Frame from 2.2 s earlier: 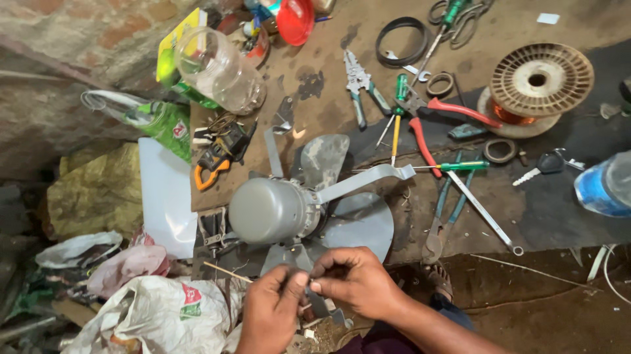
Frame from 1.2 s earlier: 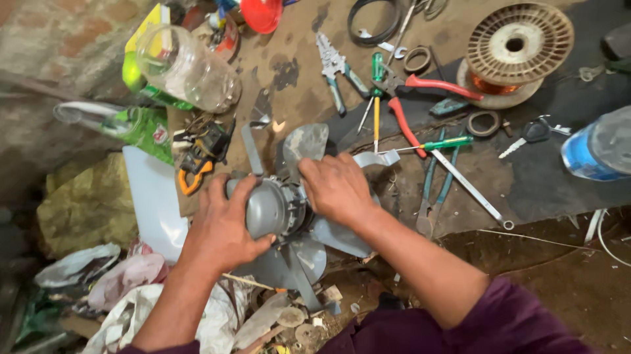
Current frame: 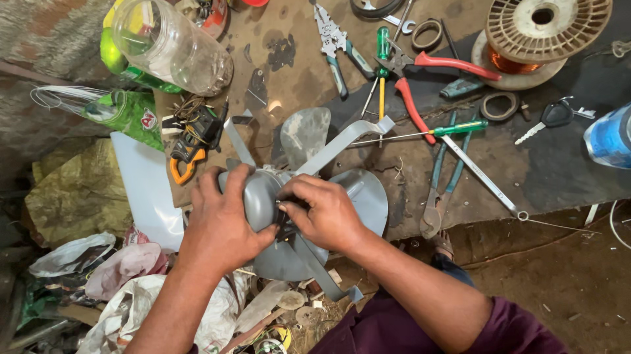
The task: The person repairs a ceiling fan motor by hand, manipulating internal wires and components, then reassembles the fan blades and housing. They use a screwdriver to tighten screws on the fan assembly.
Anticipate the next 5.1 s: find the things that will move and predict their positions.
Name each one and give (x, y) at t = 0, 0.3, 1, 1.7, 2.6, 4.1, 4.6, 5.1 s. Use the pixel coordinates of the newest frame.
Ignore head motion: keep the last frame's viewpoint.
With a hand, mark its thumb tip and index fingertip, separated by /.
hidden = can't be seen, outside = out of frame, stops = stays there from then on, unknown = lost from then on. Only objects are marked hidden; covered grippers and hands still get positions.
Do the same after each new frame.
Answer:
left hand: (274, 232)/(247, 159) (274, 231)/(246, 159) (275, 231)/(247, 158) (275, 229)/(246, 157) (274, 230)/(245, 160) (274, 229)/(245, 162) (273, 233)/(245, 162) (270, 243)/(248, 172)
right hand: (285, 207)/(285, 195) (288, 205)/(288, 193) (287, 204)/(286, 194) (288, 201)/(288, 191) (286, 203)/(284, 195) (283, 207)/(287, 197) (275, 205)/(292, 198) (347, 200)/(357, 196)

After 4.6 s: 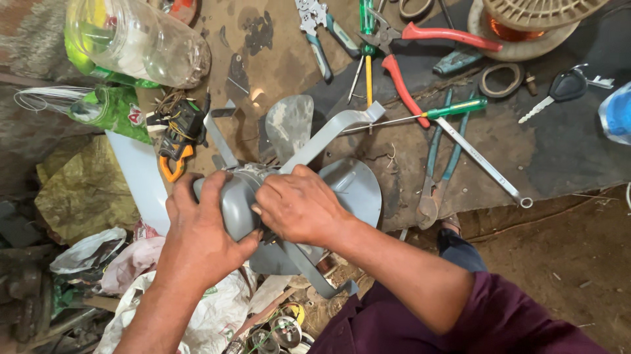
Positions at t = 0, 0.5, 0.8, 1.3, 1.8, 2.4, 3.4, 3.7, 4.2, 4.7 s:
gray metal fan with motor and brackets: (253, 195) (267, 208) (261, 231) (260, 237) (265, 225) (267, 225) (265, 222) (265, 224) (260, 229) (256, 234)
long green-handled screwdriver: (418, 116) (418, 116) (394, 162) (410, 139) (389, 260) (373, 275) (371, 267) (366, 271) (374, 253) (374, 250)
left hand: (257, 240)/(223, 167) (254, 250)/(226, 177) (251, 272)/(234, 198) (260, 274)/(244, 207) (265, 249)/(243, 196) (266, 249)/(245, 197) (265, 245)/(243, 194) (264, 252)/(242, 194) (263, 255)/(242, 200) (265, 254)/(241, 200)
right hand: (256, 211)/(273, 204) (334, 202)/(345, 196) (445, 174)/(448, 156) (459, 141)/(458, 131) (436, 274)/(428, 250) (419, 278)/(409, 258) (417, 268)/(418, 251) (416, 275)/(422, 257) (418, 263)/(433, 246) (415, 243)/(418, 240)

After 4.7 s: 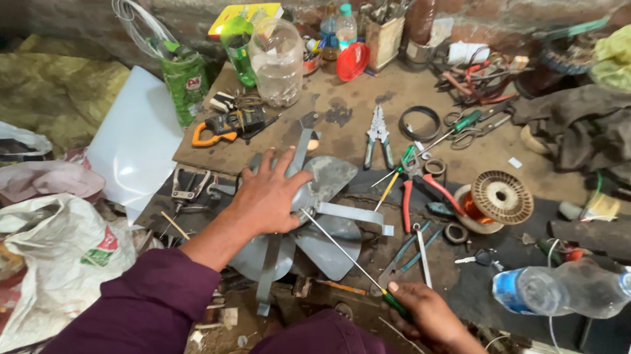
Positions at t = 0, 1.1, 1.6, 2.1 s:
gray metal fan with motor and brackets: (301, 205) (298, 199) (287, 212) (285, 210)
long green-handled screwdriver: (366, 273) (382, 261) (394, 255) (391, 258)
left hand: (294, 223)/(311, 176) (296, 221)/(310, 166) (309, 183)/(305, 161) (310, 181)/(305, 163)
right hand: (390, 290)/(388, 292) (403, 289)/(417, 275) (438, 281)/(441, 278) (444, 289)/(434, 298)

